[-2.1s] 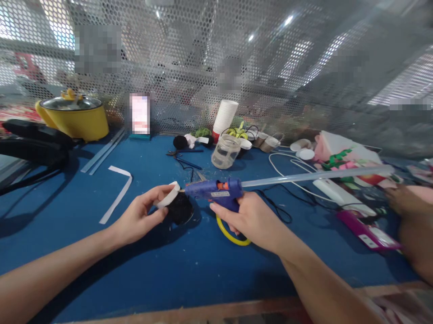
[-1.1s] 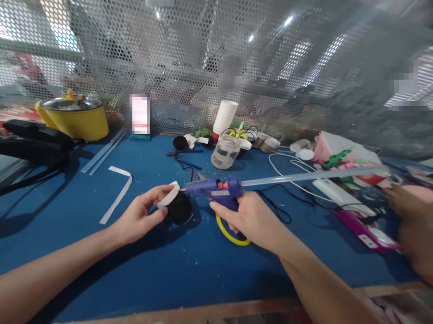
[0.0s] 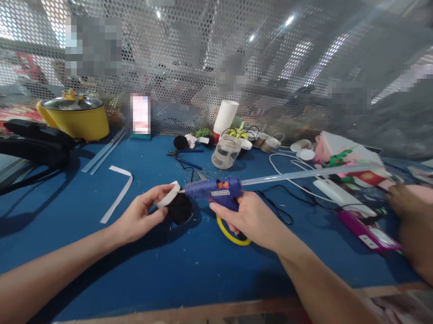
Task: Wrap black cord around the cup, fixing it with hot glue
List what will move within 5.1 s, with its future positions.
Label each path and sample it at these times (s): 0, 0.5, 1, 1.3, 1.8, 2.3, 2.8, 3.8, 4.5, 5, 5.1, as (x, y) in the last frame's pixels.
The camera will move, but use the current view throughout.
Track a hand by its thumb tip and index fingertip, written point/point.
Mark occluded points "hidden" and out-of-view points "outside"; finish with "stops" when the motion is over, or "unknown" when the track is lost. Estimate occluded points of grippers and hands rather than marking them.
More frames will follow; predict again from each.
black cord-wrapped cup with white rim: (177, 204) (178, 204) (178, 205) (176, 206) (178, 204) (178, 205) (177, 203) (180, 210) (180, 217) (183, 223) (183, 224)
blue hot glue gun: (219, 190) (220, 190) (218, 195) (212, 202) (219, 186) (230, 159) (237, 139) (241, 141) stops
black cord: (190, 168) (190, 168) (190, 168) (190, 168) (190, 168) (190, 168) (190, 168) (198, 185) (201, 195) (199, 198) (197, 198)
left hand: (169, 206)/(168, 207) (168, 207)/(166, 210) (169, 206)/(164, 210) (169, 206)/(166, 210) (168, 208)/(168, 208) (167, 207)/(165, 211) (167, 210)/(160, 212) (172, 210)/(168, 216) (174, 213)/(168, 216) (175, 220)/(166, 223) (175, 221)/(166, 223)
right hand: (212, 205)/(229, 221) (212, 203)/(228, 217) (210, 209)/(227, 227) (206, 215)/(218, 229) (212, 201)/(223, 213) (226, 166)/(231, 172) (236, 133)/(235, 145) (211, 172)/(203, 179) (210, 175)/(206, 185) (203, 179)/(200, 188) (200, 179)/(199, 189)

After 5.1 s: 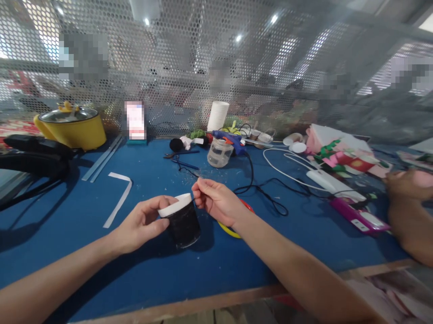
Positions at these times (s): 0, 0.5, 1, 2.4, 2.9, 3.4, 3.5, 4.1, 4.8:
black cord-wrapped cup with white rim: (183, 221) (183, 223) (182, 220) (184, 218) (182, 220) (184, 236) (186, 251) (187, 270) (183, 259)
black cord: (195, 197) (194, 197) (192, 191) (190, 189) (188, 190) (193, 193) (199, 195) (188, 196) (188, 192)
left hand: (174, 219)/(167, 222) (173, 219)/(164, 222) (173, 221)/(164, 225) (178, 216)/(171, 222) (178, 212)/(171, 221) (179, 227)/(175, 235) (183, 239)/(177, 247) (178, 272)/(172, 272) (176, 266)/(173, 263)
right hand: (196, 179)/(196, 188) (194, 181)/(193, 190) (186, 188)/(191, 200) (189, 190)/(194, 200) (185, 194)/(189, 202) (195, 179)/(196, 181) (200, 173)/(198, 174) (167, 147)/(172, 141) (170, 130)/(172, 129)

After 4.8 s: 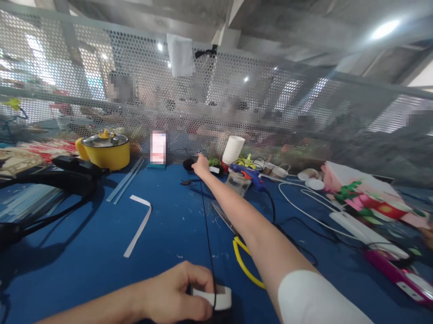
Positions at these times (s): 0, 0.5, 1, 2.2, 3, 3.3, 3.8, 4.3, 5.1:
black cord-wrapped cup with white rim: (216, 308) (212, 314) (210, 309) (215, 279) (214, 271) (213, 260) (206, 242) stops
blue hot glue gun: (250, 175) (250, 175) (250, 175) (250, 175) (253, 168) (264, 173) (252, 227) (249, 234) (244, 245)
black cord: (206, 221) (206, 210) (213, 237) (214, 206) stops
ball of black cord: (189, 164) (172, 170) (134, 171) (203, 169) stops
left hand: (208, 315)/(205, 311) (208, 307)/(203, 304) (207, 304)/(204, 302) (210, 260)/(198, 267) (207, 261)/(200, 270) (205, 250)/(200, 261) (198, 236)/(194, 247) stops
right hand: (191, 157)/(193, 155) (201, 140)/(193, 140) (148, 177)/(148, 162) (258, 169)/(261, 178) (255, 171)/(255, 176) (257, 192)/(256, 186) (242, 245)/(236, 246) unknown

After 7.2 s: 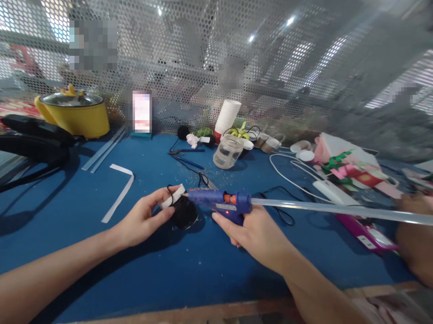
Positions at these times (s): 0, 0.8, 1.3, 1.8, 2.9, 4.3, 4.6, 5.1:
blue hot glue gun: (225, 202) (220, 211) (225, 199) (227, 200) (237, 159) (243, 140) stops
black cord: (195, 172) (195, 172) (195, 172) (195, 172) (195, 172) (188, 186) (193, 188) (195, 185)
right hand: (214, 213)/(224, 228) (211, 220)/(220, 235) (214, 213)/(234, 235) (215, 212)/(236, 234) (234, 159)/(237, 172) (185, 191)/(189, 196) (195, 195)/(197, 199) (197, 188)/(197, 191)

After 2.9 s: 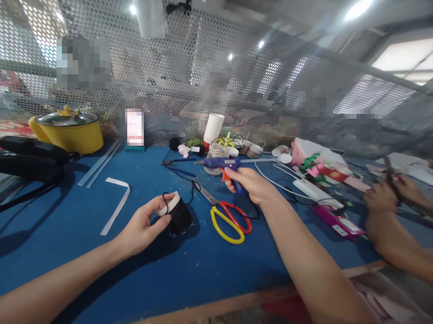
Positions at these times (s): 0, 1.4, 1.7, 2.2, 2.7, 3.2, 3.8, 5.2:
black cord-wrapped cup with white rim: (179, 215) (180, 217) (180, 216) (181, 216) (182, 219) (185, 221) (184, 222) (179, 226)
blue hot glue gun: (225, 167) (228, 149) stops
black cord: (189, 181) (183, 193) (187, 195) (189, 192) (190, 193) (190, 194) (191, 194) (183, 204)
left hand: (171, 213)/(164, 219) (172, 218)/(171, 223) (173, 219)/(175, 220) (174, 220)/(175, 221) (176, 221)/(175, 223) (175, 222)/(173, 227) stops
right hand: (222, 167)/(225, 178) (181, 198)/(185, 202) (189, 200)/(192, 204) (191, 194)/(192, 197) (189, 195)/(189, 196) (190, 196)/(190, 199) (188, 196)/(190, 201) (184, 207)/(181, 208)

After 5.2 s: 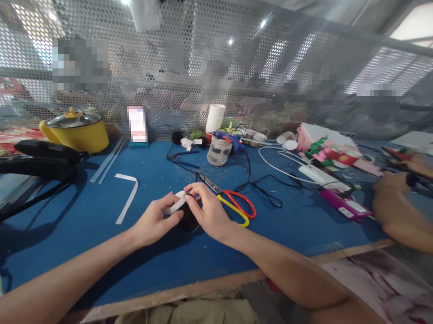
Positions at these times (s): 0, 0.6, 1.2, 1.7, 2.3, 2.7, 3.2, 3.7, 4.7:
blue hot glue gun: (231, 140) (231, 140) (231, 140) (231, 140) (231, 140) (229, 138) (215, 146) (201, 160) (235, 139)
black cord: (188, 193) (189, 188) (194, 178) (195, 179) (195, 171) (195, 171) (195, 171) (192, 184) (197, 177)
right hand: (189, 196)/(187, 197) (191, 193)/(189, 193) (190, 195)/(190, 194) (190, 195)/(183, 196) (220, 146)/(219, 148) (225, 139)/(229, 144) (214, 152)/(210, 155) (199, 167)/(195, 170) (223, 154)/(221, 145)

